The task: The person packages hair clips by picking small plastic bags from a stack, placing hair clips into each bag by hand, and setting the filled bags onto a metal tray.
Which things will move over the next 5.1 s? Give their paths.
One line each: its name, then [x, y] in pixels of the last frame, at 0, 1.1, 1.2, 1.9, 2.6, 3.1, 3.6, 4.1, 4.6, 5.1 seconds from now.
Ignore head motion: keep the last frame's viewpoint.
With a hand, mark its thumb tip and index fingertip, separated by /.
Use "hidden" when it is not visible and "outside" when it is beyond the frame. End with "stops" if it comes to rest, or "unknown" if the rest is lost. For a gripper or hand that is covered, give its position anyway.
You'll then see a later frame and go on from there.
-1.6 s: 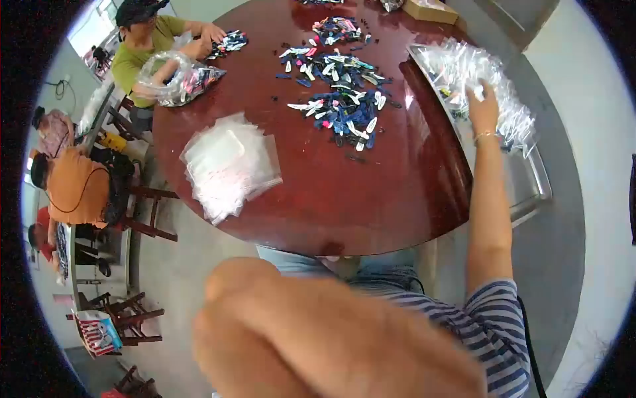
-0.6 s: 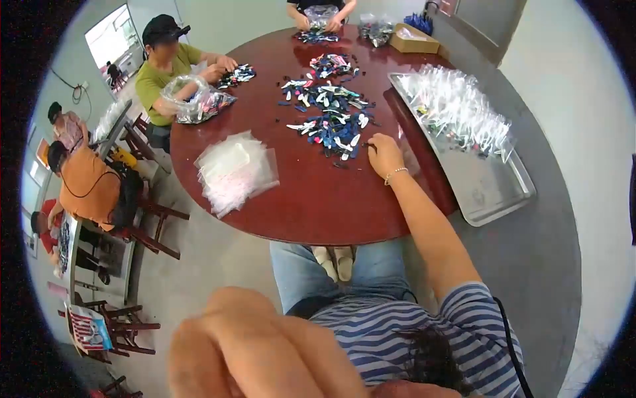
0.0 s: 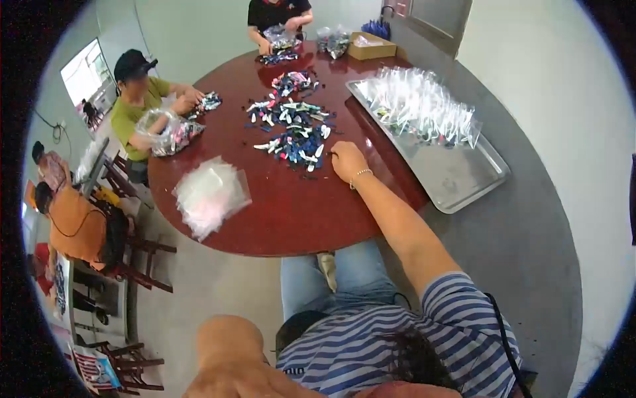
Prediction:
small clear plastic bag: hidden hidden [208, 192] [238, 184] [271, 180] [300, 153] [293, 133] [300, 145] [302, 138] [302, 135]
left hand: outside [162, 332]/[179, 321] [198, 253]/[206, 246] [285, 195]/[264, 185] [259, 187]/[243, 178] [303, 151]/[302, 146] [295, 140]/[295, 150] [301, 145]/[299, 157] [304, 150]/[306, 153] [306, 153]/[306, 155]
right hand: [336, 154]/[335, 152] [330, 158]/[328, 151] [331, 157]/[329, 150] [331, 156]/[328, 150] [289, 184]/[287, 180] [315, 142]/[311, 141] [313, 146]/[311, 127] [318, 133]/[312, 133] [320, 130]/[322, 119] [317, 135]/[315, 120]

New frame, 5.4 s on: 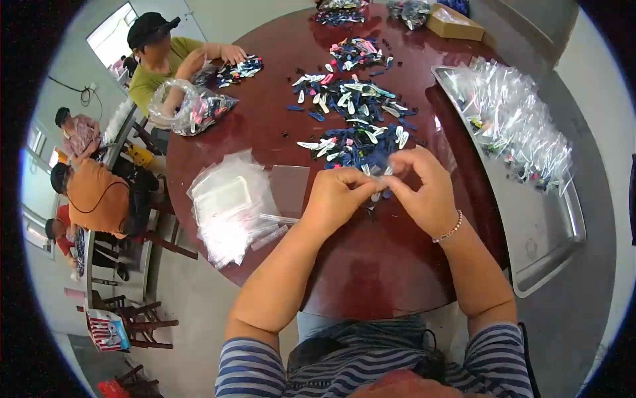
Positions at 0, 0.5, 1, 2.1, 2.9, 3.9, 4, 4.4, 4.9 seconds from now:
small clear plastic bag: [378, 174] [378, 187] [376, 192] [367, 191] [365, 167] [360, 164] [360, 165] [358, 163] [345, 152]
black hair clip: hidden [415, 139] [415, 139] [415, 139] [415, 139] [415, 103] [410, 100] [396, 94] [359, 116]
left hand: [378, 186]/[374, 185] [378, 194]/[379, 190] [372, 194]/[380, 180] [370, 211]/[382, 172] [358, 179]/[354, 151] [354, 179]/[349, 151] [353, 179]/[348, 152] [350, 178]/[345, 151] [335, 168]/[328, 142]
right hand: [391, 180]/[395, 162] [389, 191]/[392, 183] [384, 200]/[375, 187] [383, 221]/[374, 208] [420, 128]/[421, 117] [418, 109]/[420, 98] [411, 108]/[413, 94] [401, 101]/[398, 92] [376, 124]/[375, 113]

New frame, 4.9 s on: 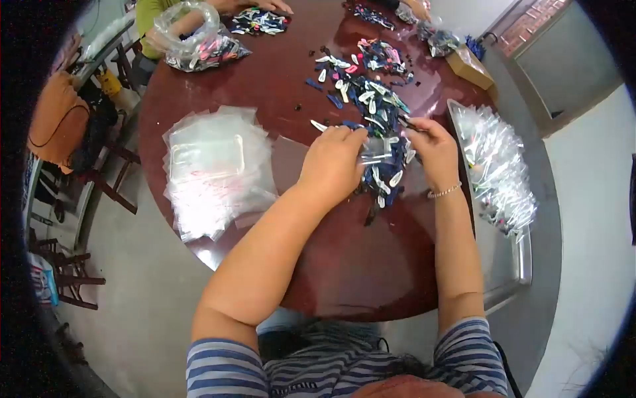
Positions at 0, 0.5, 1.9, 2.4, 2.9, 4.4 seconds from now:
small clear plastic bag: [376, 151] [378, 161] [370, 142] [375, 144] [373, 144] [388, 139]
black hair clip: [408, 124] [387, 162] hidden hidden hidden hidden
left hand: [359, 163]/[363, 135] [370, 171]/[373, 145] [367, 155]/[361, 130] [368, 157]/[362, 134] [366, 157]/[358, 134] [382, 160]/[381, 137]
right hand: [406, 135]/[408, 124] [398, 158]/[393, 151] [411, 167]/[410, 159] [399, 177]/[398, 172] [401, 201]/[398, 197] [430, 151]/[431, 136]

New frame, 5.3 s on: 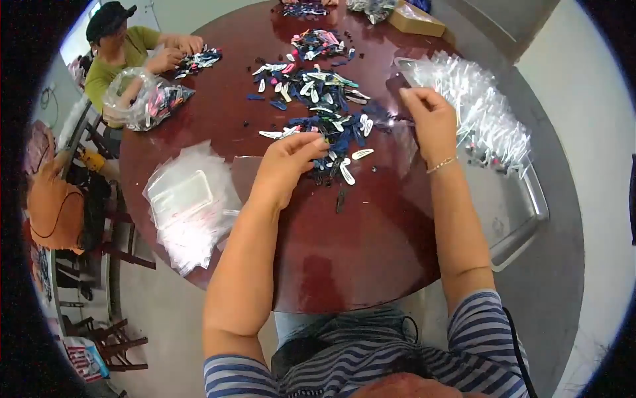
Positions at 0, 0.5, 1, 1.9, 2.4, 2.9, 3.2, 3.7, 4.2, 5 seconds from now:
small clear plastic bag: [396, 119] [461, 105] [444, 91] hidden hidden hidden hidden hidden hidden hidden
small clear plastic bag: [246, 177] [246, 177] [246, 177] [286, 163] [306, 138] [314, 136] [320, 138] [318, 140] [335, 140] [350, 137]
left hand: [321, 140]/[323, 138] [325, 145]/[328, 141] [319, 153]/[313, 151] [286, 140]/[283, 130] [278, 121]/[276, 113] [312, 140]/[312, 141] [316, 142]/[313, 154] [309, 136]/[292, 127] [317, 149]/[318, 144] [334, 172]/[337, 160]
right hand: [401, 96]/[401, 97] [467, 109]/[468, 111] [435, 110]/[437, 100] [339, 156]/[335, 139] [335, 154]/[326, 152] [345, 142]/[341, 143] [348, 140]/[347, 143] [350, 138]/[353, 142] [360, 129]/[362, 133] [342, 168]/[337, 156]

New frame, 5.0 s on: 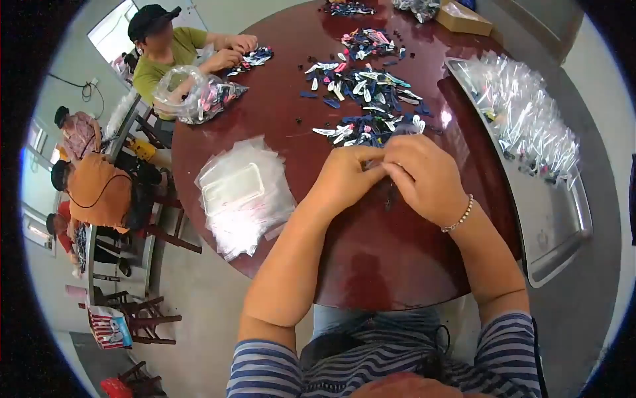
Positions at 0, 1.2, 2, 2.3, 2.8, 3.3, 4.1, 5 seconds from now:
small clear plastic bag: [399, 137] [398, 152] [401, 155] [400, 155] [320, 114] [324, 115] [326, 114] [310, 108]
small pink hair clip: hidden hidden hidden hidden hidden hidden [343, 167] [349, 182]
left hand: [384, 171]/[387, 160] [394, 195]/[402, 176] [391, 193]/[397, 177] [389, 193]/[396, 178] [346, 132]/[339, 123] [348, 131]/[339, 124] [347, 132]/[340, 124] [332, 123]/[325, 116]
right hand: [391, 168]/[387, 156] [381, 182]/[384, 174] [380, 184]/[377, 177] [378, 184]/[375, 176] [411, 145]/[411, 131] [401, 161]/[398, 148] [369, 141]/[360, 129] [378, 209]/[355, 187]

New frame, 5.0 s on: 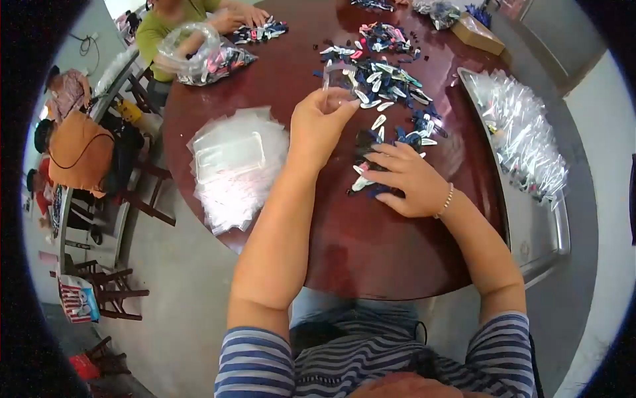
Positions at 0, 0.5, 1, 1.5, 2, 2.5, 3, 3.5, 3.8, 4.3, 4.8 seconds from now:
small clear plastic bag: [339, 85] [351, 93] [350, 91] [359, 97] [369, 107] [375, 112] [382, 117] [393, 124] [397, 130] [375, 109] [392, 121]
small pink hair clip: [364, 166] [396, 140] [396, 140] [396, 140] [396, 140] [400, 156] [405, 156] [405, 143] [404, 132] [374, 127] [379, 137]
left hand: [356, 104]/[348, 97] [367, 112]/[358, 105] [365, 111]/[360, 105] [370, 118]/[363, 111] [378, 130]/[371, 119] [379, 136]/[372, 123] [383, 140]/[375, 126] [386, 147]/[380, 130] [393, 155]/[390, 135] [385, 133]/[380, 121] [394, 147]/[388, 131]
right hand: [384, 198]/[367, 172] [394, 153]/[397, 121] [353, 174]/[344, 141] [418, 136]/[416, 128] [404, 147]/[405, 135] [402, 159]/[401, 151] [405, 159]/[404, 154] [419, 131]/[418, 122] [414, 136]/[408, 126] [418, 165]/[412, 155] [420, 139]/[420, 127]

